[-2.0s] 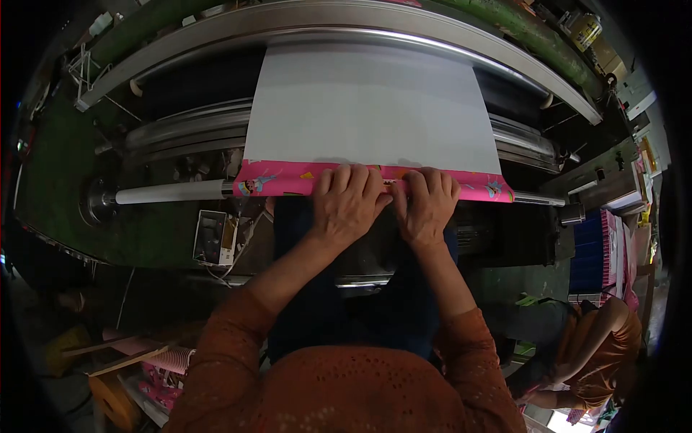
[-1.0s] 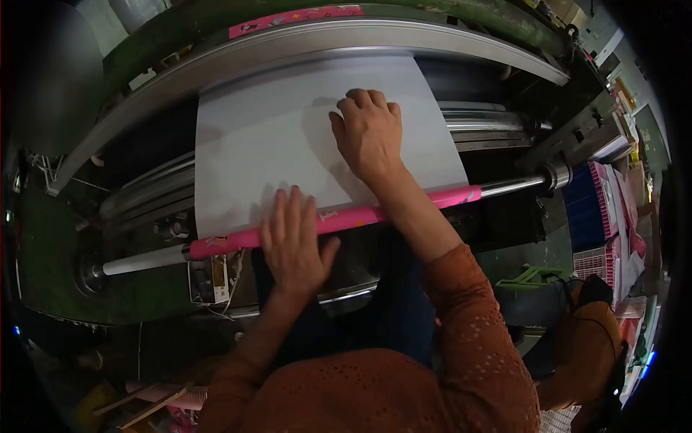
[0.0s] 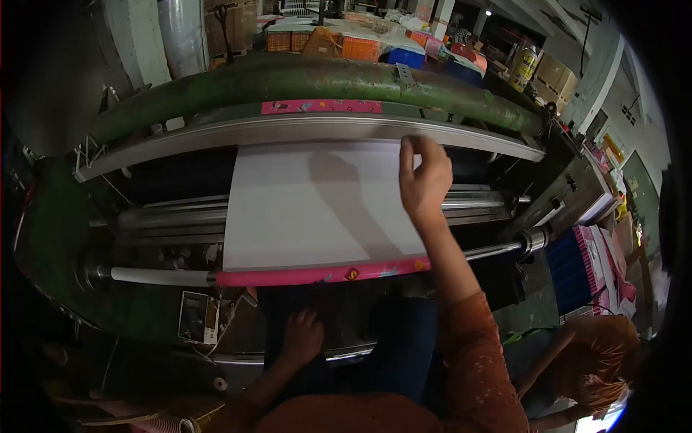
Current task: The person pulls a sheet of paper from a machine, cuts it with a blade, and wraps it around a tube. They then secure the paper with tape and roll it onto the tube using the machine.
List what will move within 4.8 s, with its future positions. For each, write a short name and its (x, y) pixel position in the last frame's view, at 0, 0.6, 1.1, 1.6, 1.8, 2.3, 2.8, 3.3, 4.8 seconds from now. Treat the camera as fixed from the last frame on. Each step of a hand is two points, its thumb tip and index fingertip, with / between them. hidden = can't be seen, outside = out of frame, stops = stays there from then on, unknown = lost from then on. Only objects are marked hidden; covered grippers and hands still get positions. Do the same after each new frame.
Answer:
small metal cutting blade: (404, 76) (307, 302) (356, 328) (352, 327) (353, 335) (220, 228) (218, 217) (389, 216) (426, 64)
pink wrapping paper roll: (330, 275) (330, 275) (330, 275) (330, 275) (330, 275) (305, 278) (313, 278) (344, 277) hidden
left hand: (326, 331)/(323, 324) (307, 315)/(310, 310) (322, 322)/(317, 320) (323, 323)/(318, 322) (323, 323)/(318, 320) (298, 305)/(286, 286) (288, 292)/(271, 275) (280, 290)/(269, 270) (282, 270)/(286, 265)
right hand: (400, 147)/(406, 142) (323, 308)/(322, 302) (361, 334)/(363, 329) (360, 333)/(360, 329) (359, 334)/(359, 330) (243, 225)/(243, 223) (239, 229)/(239, 227) (404, 223)/(404, 222) (428, 75)/(426, 80)

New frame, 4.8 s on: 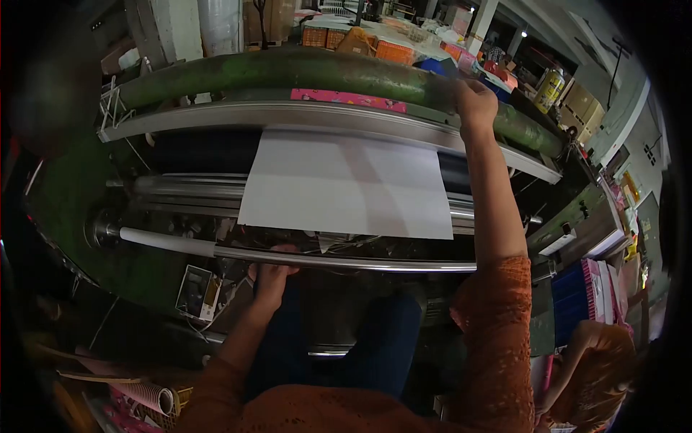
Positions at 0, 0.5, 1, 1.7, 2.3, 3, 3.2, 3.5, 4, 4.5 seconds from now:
small metal cutting blade: (452, 70) (433, 77) stops
white-backed wrapping paper sheet: (348, 184) (348, 184) (343, 199) (343, 185) (344, 193) (345, 204) (349, 196) (347, 201) (348, 189) (348, 189)
pink wrapping paper roll: hidden hidden hidden (337, 253) (341, 257) (347, 262) (354, 261) (356, 264) (343, 262) (343, 262)
left hand: (288, 253)/(293, 249) (269, 260)/(270, 258) (251, 266)/(255, 273) (333, 273)/(329, 249) (340, 253)/(325, 250) (355, 262)/(351, 238) (361, 228)/(359, 201) (371, 268)/(361, 237) (347, 316)/(350, 302) (235, 374)/(232, 369)
right hand: (453, 82)/(451, 86) (396, 282)/(389, 287) (437, 290)/(448, 276) (397, 253)/(402, 243) (363, 249)/(373, 252) (371, 207)/(378, 202) (374, 230)/(384, 213) (376, 209)/(394, 185) (401, 188)/(412, 173) (421, 96)/(419, 104)

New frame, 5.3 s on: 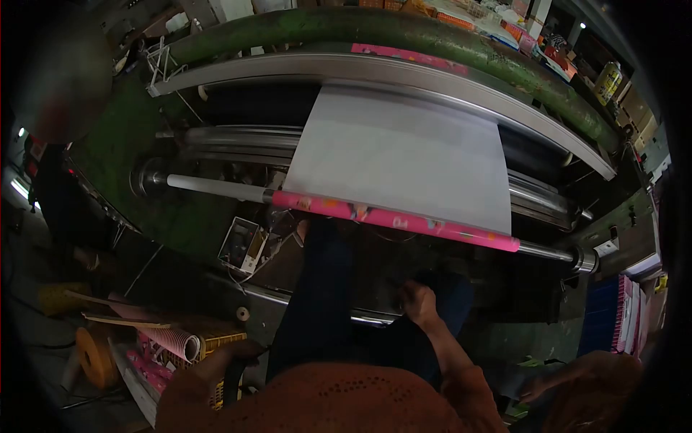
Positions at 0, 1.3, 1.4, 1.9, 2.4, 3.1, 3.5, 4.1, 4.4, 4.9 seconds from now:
small metal cutting blade: (393, 285) (288, 151) (289, 151) (337, 154) (539, 223) (536, 132) (522, 74) (493, 38) stops
white-backed wrapping paper sheet: (400, 155) (400, 155) (400, 155) (400, 155) (400, 155) (400, 155) (400, 155) (404, 160) (402, 160) (402, 141)
pink wrapping paper roll: (395, 220) (350, 209) (347, 207) (384, 213) (459, 235) (596, 254) (550, 414) (550, 414) (550, 414) hidden
left hand: (259, 358)/(258, 358) (346, 224)/(341, 201) (347, 219)/(337, 195) (349, 231)/(339, 206) (370, 230)/(377, 213) (563, 276)/(575, 261) (381, 245)/(380, 242) (315, 214)/(320, 215) (303, 218)/(309, 222) (360, 231)/(364, 217)
right hand: (401, 293)/(402, 289) (309, 156)/(311, 154) (309, 157)/(311, 155) (358, 167)/(358, 166) (539, 241)/(543, 237) (500, 327)/(501, 329) (521, 88)/(521, 98) (480, 247)/(478, 248) (489, 257)/(492, 261) (483, 203)/(486, 198)

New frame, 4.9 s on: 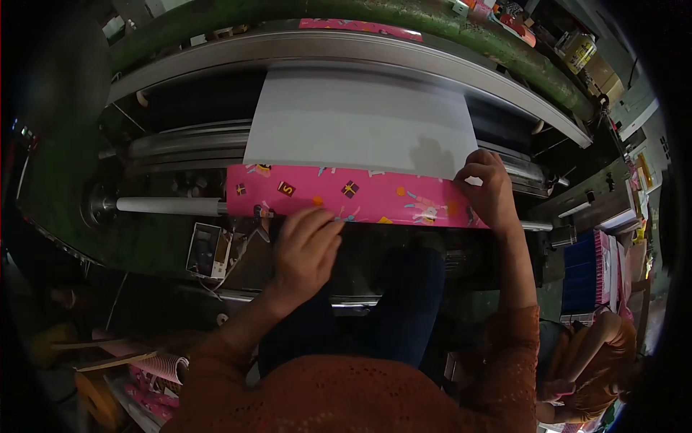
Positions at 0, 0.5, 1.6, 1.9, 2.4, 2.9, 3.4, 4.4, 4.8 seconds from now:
small metal cutting blade: (480, 11) (480, 11) (480, 11) (480, 11) (480, 11) (454, 4) (409, 34) (387, 273) (295, 182)
white-backed wrapping paper sheet: (363, 121) (365, 130) (365, 146) (368, 144) (366, 134) (365, 128) stops
pink wrapping paper roll: (359, 197) (363, 206) (369, 220) (368, 220) (372, 215) (361, 209) stops
left hand: (331, 234)/(334, 219) (360, 224)/(353, 203) (350, 208)/(342, 179) (346, 170)/(337, 138) (377, 198)/(374, 163) (319, 284)/(312, 265) (323, 284)/(318, 269) (332, 271)/(326, 265) (335, 270)/(331, 263)
right hand: (462, 183)/(464, 179) (392, 211)/(403, 203) (403, 138)/(414, 132) (418, 195)/(433, 172) (407, 197)/(423, 170) (463, 3)/(455, 15) (416, 52)/(411, 60) (386, 280)/(386, 277) (321, 192)/(323, 188)

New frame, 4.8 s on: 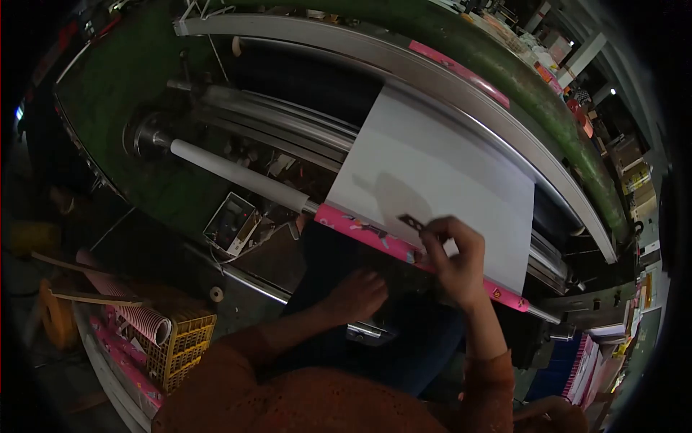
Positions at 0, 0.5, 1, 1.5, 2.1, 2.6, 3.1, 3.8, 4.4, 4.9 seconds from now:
small metal cutting blade: (412, 223) (348, 164) (496, 235) (533, 340) (564, 338) (587, 140) stops
white-backed wrapping paper sheet: (438, 179) (438, 179) (438, 179) (438, 179) (438, 179) (438, 179) (441, 181) (446, 190) (444, 179) (439, 187)
pink wrapping paper roll: (416, 258) (407, 248) (453, 272) (528, 307) outside outside outside hidden hidden hidden
pink wrapping paper roll: hidden hidden hidden hidden hidden hidden hidden (430, 264) (421, 248) (415, 261)
left hand: (379, 302)/(378, 294) (389, 261)/(380, 233) (375, 254)/(379, 232) (470, 287)/(479, 280) (529, 345)/(544, 335) (402, 272)/(399, 267) (363, 220)/(361, 212) (365, 245)/(367, 238) (433, 273)/(438, 254) (443, 258)/(430, 249)
right hand: (422, 238)/(425, 234) (362, 168)/(362, 165) (496, 246)/(498, 247) (523, 337)/(527, 337) (557, 345)/(554, 345) (583, 147)/(571, 147) (496, 286)/(493, 283) (519, 309)/(525, 306) (471, 276)/(482, 274) (467, 263)/(476, 267)

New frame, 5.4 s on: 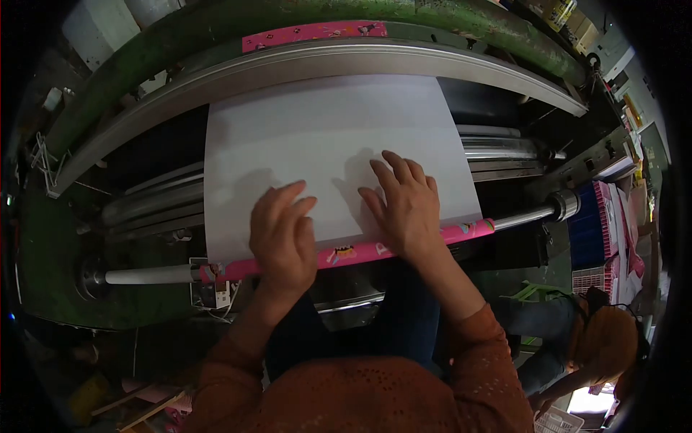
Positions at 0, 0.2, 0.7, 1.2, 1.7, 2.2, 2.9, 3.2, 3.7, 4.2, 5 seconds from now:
small metal cutting blade: outside outside outside outside (293, 276) (397, 293) (391, 292) (311, 266) (198, 213) (259, 197) (524, 256)
white-backed wrapping paper sheet: (333, 157) (331, 158) (334, 155) (332, 142) stops
pink wrapping paper roll: (346, 254) (346, 248) (349, 245) (345, 231) (345, 231) (345, 231) (345, 231) (345, 231) (322, 253) (335, 258) (496, 210)
left hand: (309, 223)/(306, 209) (300, 264)/(288, 237) (247, 238)/(239, 209) (301, 306)/(288, 289) (310, 309)/(309, 296) (321, 295)/(315, 288) (322, 296)/(316, 290) (322, 296)/(315, 291) (282, 277)/(254, 261) (280, 277)/(256, 259) (476, 225)/(476, 219)
right hand: (368, 182)/(380, 178) (372, 134)/(383, 132) (417, 174)/(429, 149) (450, 67)/(456, 67) (330, 263)/(332, 260) (396, 297)/(399, 292) (394, 296)/(396, 292) (337, 266)/(337, 261) (219, 205)/(220, 201) (281, 199)/(280, 197) (520, 264)/(521, 263)

